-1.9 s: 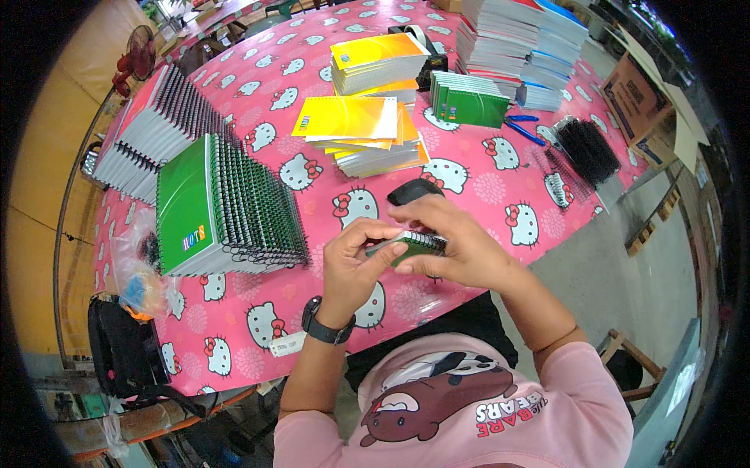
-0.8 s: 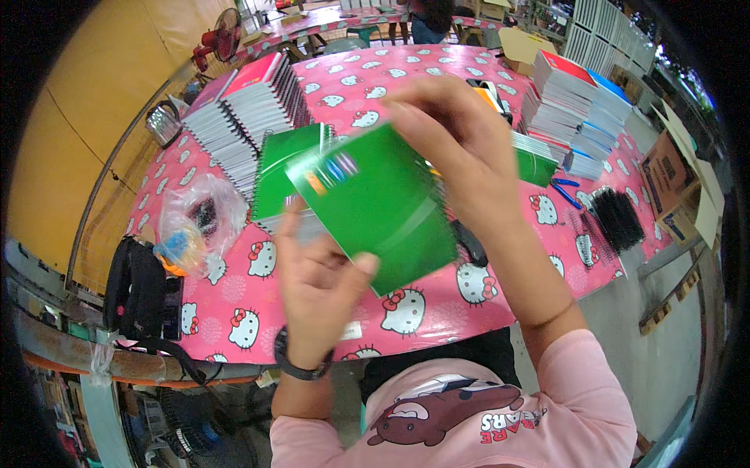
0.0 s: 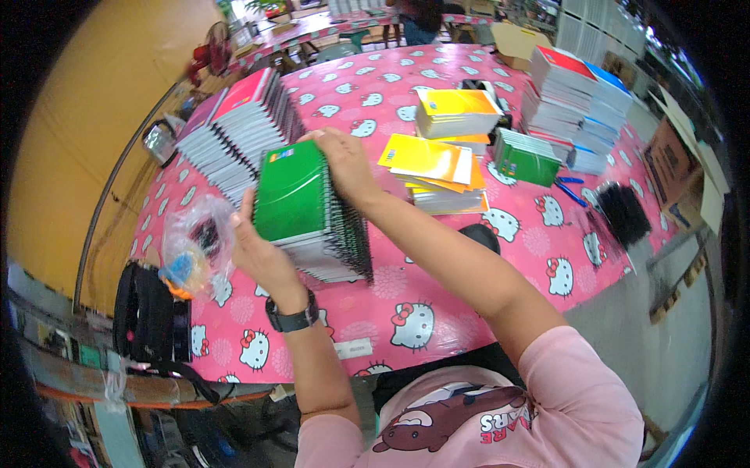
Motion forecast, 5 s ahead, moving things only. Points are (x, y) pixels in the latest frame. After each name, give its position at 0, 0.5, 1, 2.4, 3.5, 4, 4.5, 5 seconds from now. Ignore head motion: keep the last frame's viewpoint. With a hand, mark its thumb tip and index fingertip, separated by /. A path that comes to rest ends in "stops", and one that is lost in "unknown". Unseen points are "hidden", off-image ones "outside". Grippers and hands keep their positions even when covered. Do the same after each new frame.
green notebook: (530, 166) (522, 163) (515, 231) (461, 265) (443, 275) (445, 280) (450, 276) (450, 276)
black rubber pad: (480, 238) (480, 238) (480, 238) (480, 238) (492, 256) (489, 253) (494, 289) (484, 276)
black spiral coil: hidden hidden hidden (517, 269) (509, 297) (513, 292) (511, 303) (499, 290)
left hand: (231, 218)/(245, 191) (275, 388)/(233, 353) (493, 269)/(504, 236) (459, 272)/(469, 261) (482, 301)/(479, 281) (476, 299)/(473, 281) (464, 291)/(460, 273) (448, 279)/(431, 262)
right hand: (312, 135)/(299, 141) (531, 158)/(532, 147) (530, 241)/(533, 228) (501, 276)/(497, 261) (496, 260)/(498, 240) (490, 275)/(493, 244) (501, 283)/(490, 276) (499, 269)/(486, 261)

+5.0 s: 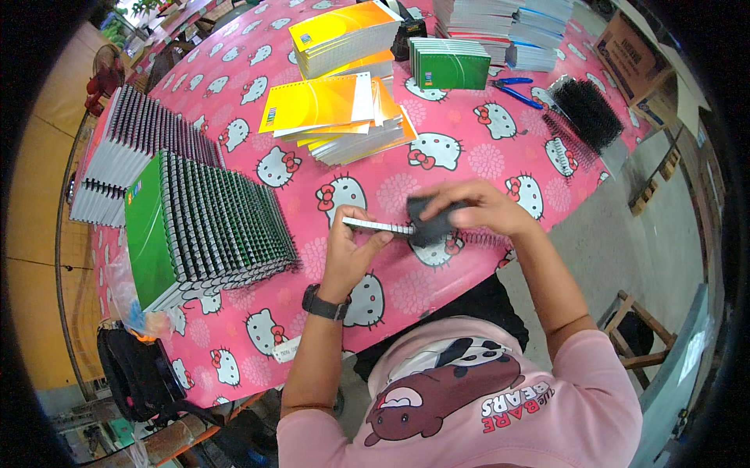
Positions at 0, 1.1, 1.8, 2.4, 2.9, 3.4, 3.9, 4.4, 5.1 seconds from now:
green notebook: (389, 232) (402, 229) (379, 247) (282, 327) (148, 231) (142, 236) stops
green notebook: (454, 71) (454, 71) (454, 71) (454, 71) (454, 71) (454, 71) (446, 69) (478, 169) (399, 214)
black rubber pad: (435, 218) (401, 185) (437, 157) stops
black spiral coil: (455, 236) (413, 223) (393, 235) hidden hidden hidden hidden hidden hidden
left hand: (390, 234)/(365, 218) (393, 230)/(369, 218) (374, 245)/(358, 239) (274, 291)/(211, 265) (128, 262)/(116, 253) (123, 296)/(111, 271) (357, 360)/(350, 311) (412, 188)/(418, 159) (402, 225)/(428, 201)
right hand: (446, 215)/(429, 204) (406, 201)/(401, 166) (374, 253)/(375, 230) (301, 291)/(262, 215) (145, 147)/(145, 139) (194, 128)/(191, 114) (461, 61)/(460, 51) (515, 166)/(519, 149) (556, 127)/(565, 122)

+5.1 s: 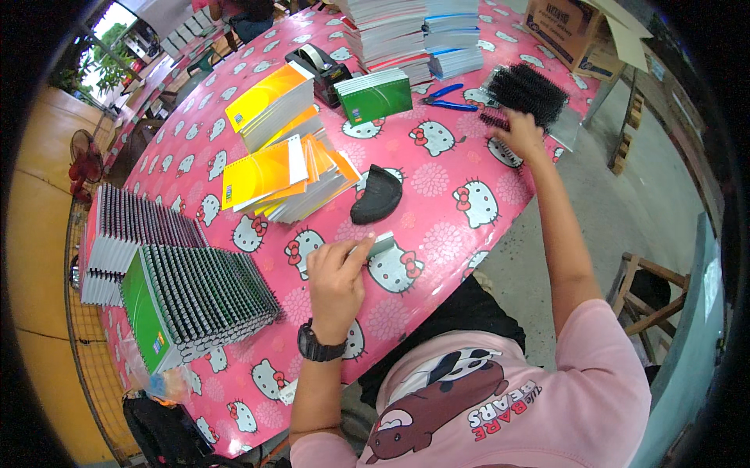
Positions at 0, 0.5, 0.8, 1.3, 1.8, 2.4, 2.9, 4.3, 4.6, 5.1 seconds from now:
green notebook: (352, 255) (357, 259) (347, 267) (346, 270) (343, 274) (340, 277) (350, 278) (366, 274) (366, 270) (336, 289)
black rubber pad: (377, 195) (377, 195) (377, 195) (377, 195) (377, 195) (374, 206) (390, 241) (354, 254) (365, 218) (363, 219)
black spiral coil: (497, 122) (490, 114) (465, 133) (412, 226) (411, 250) (428, 272) (428, 275) (391, 268) (377, 262) (346, 275)
left hand: (358, 264)/(373, 237) (358, 265)/(369, 244) (359, 263)/(360, 249) (362, 265)/(361, 255) (385, 268)/(375, 252) (398, 280)/(383, 262) (376, 280)/(357, 272) (364, 275)/(339, 270) (365, 274)/(341, 268) (344, 284)/(326, 284)
right hand: (494, 123)/(503, 114) (493, 114)/(494, 112) (457, 147)/(449, 140) (405, 241)/(393, 232) (395, 251)/(381, 237) (381, 229)/(372, 198) (402, 261)/(389, 246) (359, 262)/(351, 249) (364, 245)/(352, 206) (334, 299)/(325, 277)

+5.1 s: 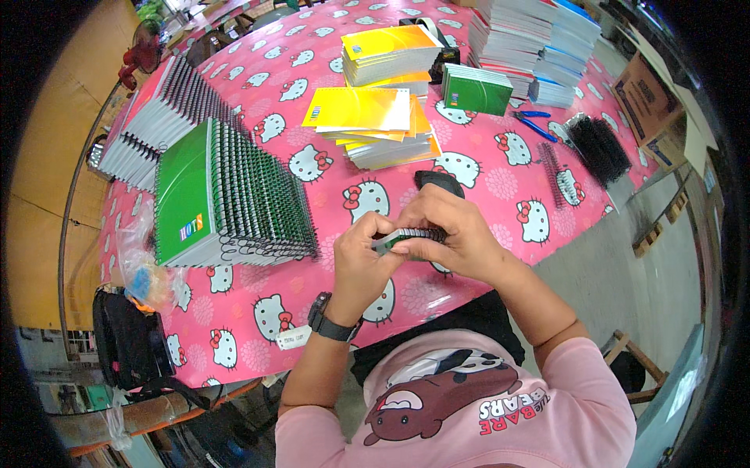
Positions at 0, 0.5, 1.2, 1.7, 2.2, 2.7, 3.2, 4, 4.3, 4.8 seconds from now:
green notebook: (410, 241) (386, 268) (204, 175) (193, 180) (184, 186) stops
green notebook: (477, 95) (477, 95) (477, 95) (477, 95) (472, 95) (464, 233) (415, 228) (409, 233) (407, 234) (397, 239)
black spiral coil: hidden hidden hidden hidden hidden hidden (546, 157) (483, 220) (479, 229) (486, 249)
left hand: (405, 242)/(389, 236) (392, 261)/(373, 251) (155, 219)/(148, 201) (144, 234)/(152, 200) (265, 384)/(220, 376) (461, 253)/(470, 204) (406, 239)/(421, 218) (426, 237)/(420, 226) (427, 239)/(422, 228) (446, 258)/(445, 237)
right hand: (402, 250)/(404, 225) (386, 274)/(383, 251) (204, 98)/(209, 102) (208, 106)/(202, 116) (485, 86)/(487, 75) (475, 233)/(475, 216) (537, 162)/(546, 161) (468, 229)/(460, 215) (465, 239)/(458, 227) (457, 229)/(438, 207)

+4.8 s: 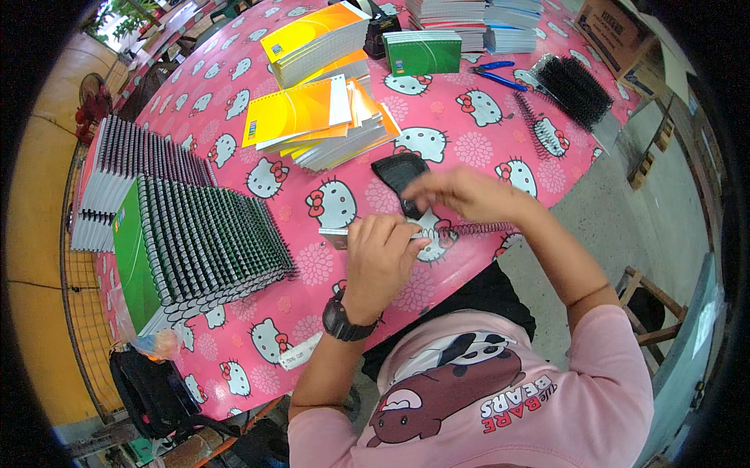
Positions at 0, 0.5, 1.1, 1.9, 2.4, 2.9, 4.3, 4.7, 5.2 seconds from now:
green notebook: (370, 238) (371, 241) (381, 243) (383, 238) (396, 229) (398, 227) (374, 258) (364, 279) (285, 324)
black rubber pad: (402, 179) (407, 191) (435, 186) (423, 207) (395, 208) (374, 215) (403, 167) stops
black spiral coil: (469, 229) (454, 256) (448, 251) (445, 238) (419, 231) (410, 225) (392, 246) (378, 266) hidden
left hand: (427, 246)/(420, 226) (426, 265)/(420, 241) (401, 250)/(387, 234) (394, 236)/(351, 198) (394, 232)/(360, 218) (394, 231)/(360, 215) (369, 259)/(352, 252) (366, 279)/(354, 271) (269, 306)/(215, 285)
right hand: (434, 212)/(407, 193) (422, 222)/(392, 178) (453, 193)/(429, 185) (433, 216)/(420, 203) (413, 209)/(396, 204) (388, 207)/(378, 197) (370, 279)/(365, 247) (364, 296)/(370, 265) (312, 312)/(276, 267)

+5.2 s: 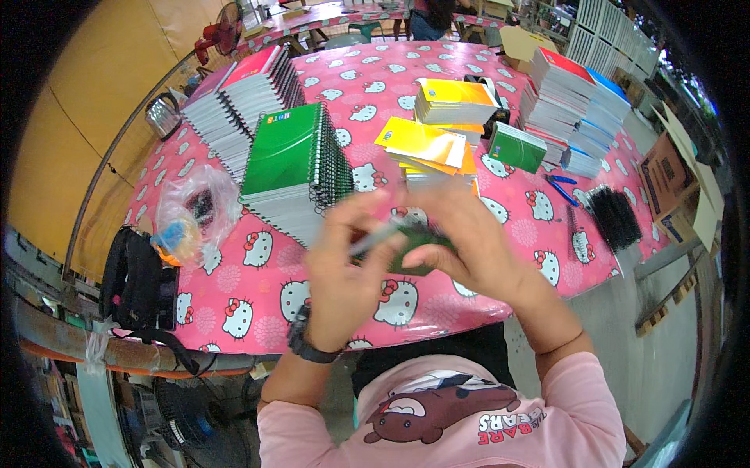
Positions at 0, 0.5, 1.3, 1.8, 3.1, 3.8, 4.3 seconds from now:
green notebook: (398, 246) (272, 151) stops
green notebook: (517, 151) (517, 151) (512, 147) (516, 143) (452, 254) stops
black spiral coil: hidden hidden hidden hidden (574, 221) (509, 257) (505, 264)
left hand: (384, 235)/(360, 198) (245, 171)/(228, 155) (250, 319)/(215, 277) (462, 238)/(462, 216) (457, 259)/(473, 248) (461, 258)/(466, 249) (460, 259)/(465, 250)
right hand: (417, 249)/(420, 205) (316, 98)/(310, 91) (503, 138)/(505, 128) (531, 152)/(536, 144) (582, 222)/(586, 217) (502, 264)/(498, 253) (500, 259)/(494, 256)

